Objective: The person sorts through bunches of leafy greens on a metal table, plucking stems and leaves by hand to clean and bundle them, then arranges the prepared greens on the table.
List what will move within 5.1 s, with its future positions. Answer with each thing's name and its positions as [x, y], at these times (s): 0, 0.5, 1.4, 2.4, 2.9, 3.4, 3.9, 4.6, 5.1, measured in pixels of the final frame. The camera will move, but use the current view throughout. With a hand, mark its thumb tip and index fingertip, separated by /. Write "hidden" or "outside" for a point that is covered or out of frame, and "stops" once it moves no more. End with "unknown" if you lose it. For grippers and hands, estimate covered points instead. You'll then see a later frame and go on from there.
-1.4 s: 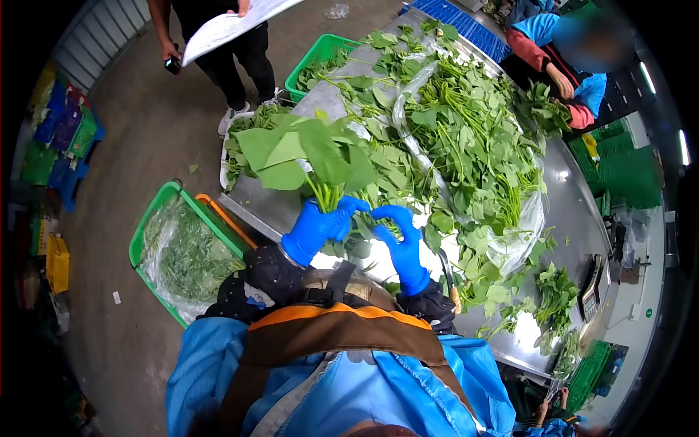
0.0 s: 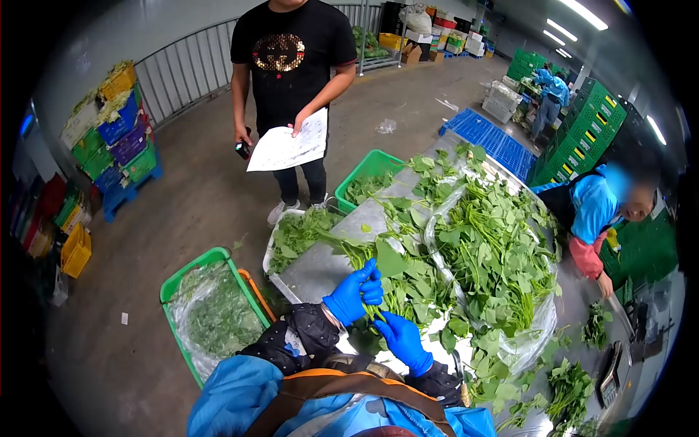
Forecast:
bunch of leafy greens: [369, 277] [373, 278] [348, 286] [370, 257] [319, 225] [362, 257] [348, 262] [356, 260] [379, 274]
left hand: [370, 261]/[375, 278] [378, 268]/[384, 283] [356, 283]/[362, 294] [386, 273]/[390, 270] [338, 232]/[345, 229] [375, 256]/[387, 257] [370, 268]/[367, 287] [370, 262]/[379, 264] [398, 287]/[401, 291]
right hand: [375, 327]/[378, 315] [380, 328]/[379, 336] [412, 306]/[415, 305] [465, 322]/[473, 312] [412, 339]/[412, 336] [393, 306]/[396, 300] [388, 304]/[385, 310] [437, 309]/[438, 313] [402, 309]/[410, 303]

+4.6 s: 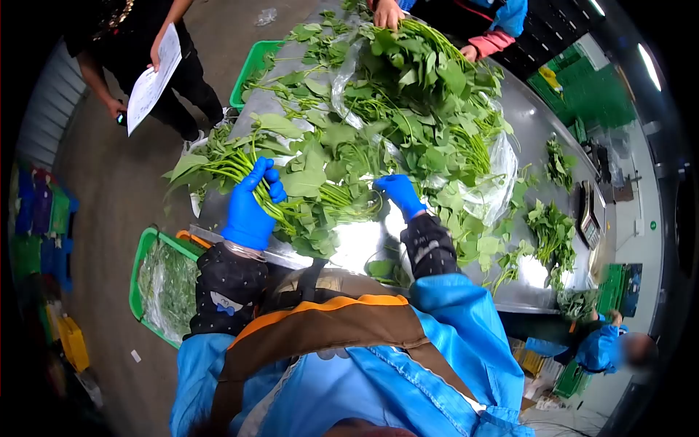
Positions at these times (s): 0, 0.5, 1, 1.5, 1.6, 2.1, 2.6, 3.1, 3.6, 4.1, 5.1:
bunch of leafy greens: [240, 172] [278, 174] [260, 164] [219, 151] [229, 149] [234, 159] [244, 151] [245, 158] [237, 168] [237, 169] [292, 167]
left hand: [259, 165]/[270, 162] [307, 179]/[314, 182] [288, 175]/[296, 177] [240, 152]/[250, 149] [254, 151]/[265, 149] [244, 155]/[244, 147] [258, 147]/[267, 148] [263, 157]/[264, 173] [247, 161]/[260, 155] [255, 172]/[264, 165] [311, 174]/[315, 167]
right hand: [375, 181]/[379, 184] [326, 202]/[332, 191] [349, 188]/[342, 171] [352, 267]/[342, 253] [347, 230]/[343, 195] [343, 256]/[331, 247] [319, 204]/[326, 199] [322, 188]/[313, 198] [369, 188]/[370, 182] [365, 201]/[372, 194] [327, 208]/[330, 200]

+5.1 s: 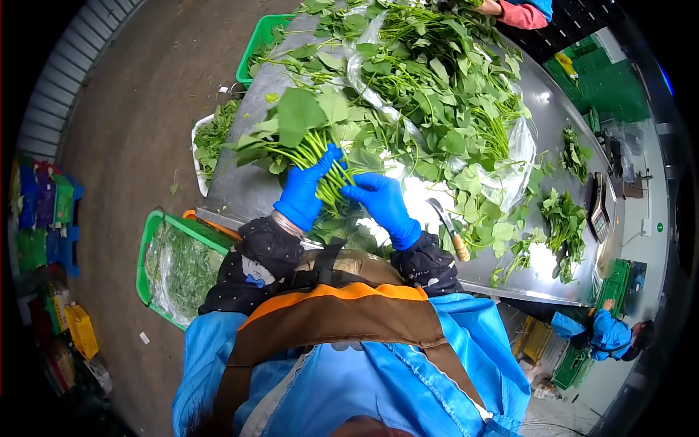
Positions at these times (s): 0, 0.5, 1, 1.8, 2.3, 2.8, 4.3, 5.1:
bunch of leafy greens: [308, 147] [248, 144] [251, 141] [285, 137] [265, 132] [268, 138] [304, 157] [297, 147]
left hand: [330, 156]/[333, 148] [263, 138]/[270, 125] [271, 142]/[277, 128] [306, 143]/[315, 133] [271, 129]/[288, 120] [282, 136]/[293, 128] [325, 157]/[339, 149] [322, 161]/[328, 147]
right hand: [346, 192]/[349, 183] [417, 156]/[409, 150] [413, 160]/[412, 155] [393, 168]/[389, 160] [367, 194]/[360, 191] [381, 197]/[384, 186] [400, 179]/[396, 162] [361, 203]/[355, 188]

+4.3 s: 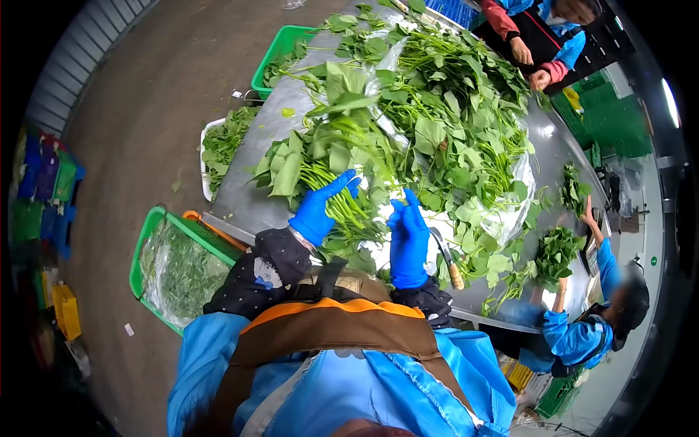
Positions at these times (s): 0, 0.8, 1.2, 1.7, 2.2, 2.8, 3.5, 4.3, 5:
bunch of leafy greens: [319, 177] [314, 167] [311, 166] [307, 175] [266, 169] [307, 168] [313, 168] [366, 167] [332, 162]
left hand: [340, 180]/[352, 173] [337, 184]/[343, 171] [343, 199]/[342, 181] [325, 190]/[332, 183] [280, 176]/[287, 160] [323, 180]/[330, 168] [330, 184]/[337, 171] [387, 197]/[388, 185] [348, 170]/[356, 168]
right hand: [409, 209]/[406, 192] [370, 228]/[365, 213] [352, 197]/[358, 186] [364, 287]/[359, 282] [377, 236]/[382, 224] [460, 224]/[463, 219] [426, 208]/[433, 203] [392, 222]/[399, 211] [374, 204]/[371, 196]

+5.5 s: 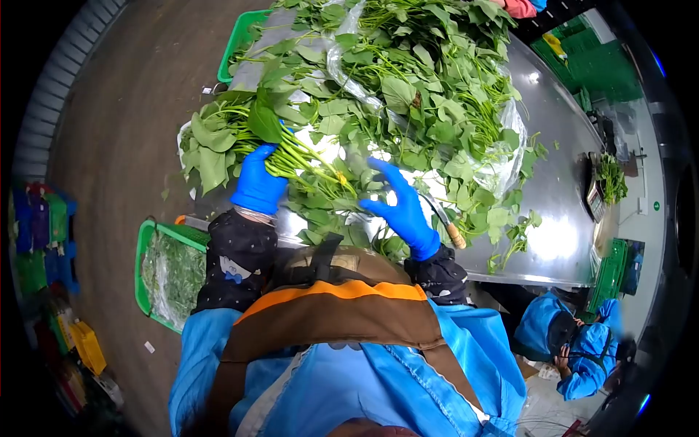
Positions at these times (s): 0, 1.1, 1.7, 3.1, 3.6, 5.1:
bunch of leafy greens: [260, 138] [295, 146] [298, 147] [329, 160] [305, 140] [304, 143]
left hand: [270, 140]/[279, 128] [318, 162]/[326, 144] [325, 174]/[325, 157] [357, 179]/[358, 177] [324, 157]/[330, 152] [319, 161]/[334, 164]
right hand: [363, 206]/[372, 162] [351, 200]/[345, 198] [349, 188]/[350, 180] [368, 189]/[376, 186] [350, 207]/[357, 209] [318, 211]/[318, 210]

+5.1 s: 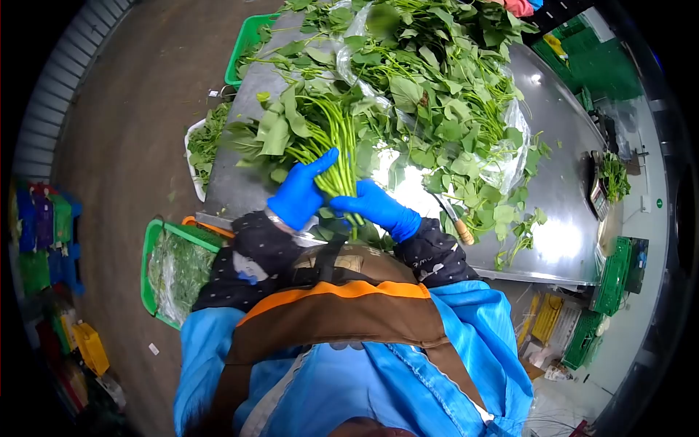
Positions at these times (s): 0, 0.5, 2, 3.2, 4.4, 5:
bunch of leafy greens: [319, 137] [322, 222] [346, 125] [564, 206] [571, 208] [571, 208]
left hand: [334, 153]/[347, 157] [364, 223]/[373, 211] [385, 141]/[397, 135] [495, 247]/[489, 233] [317, 215]/[298, 206] [342, 225]/[332, 223]
right hand: [332, 202]/[331, 203] [397, 209]/[392, 217] [446, 209]/[487, 169] [560, 230]/[566, 231] [550, 206]/[550, 193] [347, 211]/[352, 218]

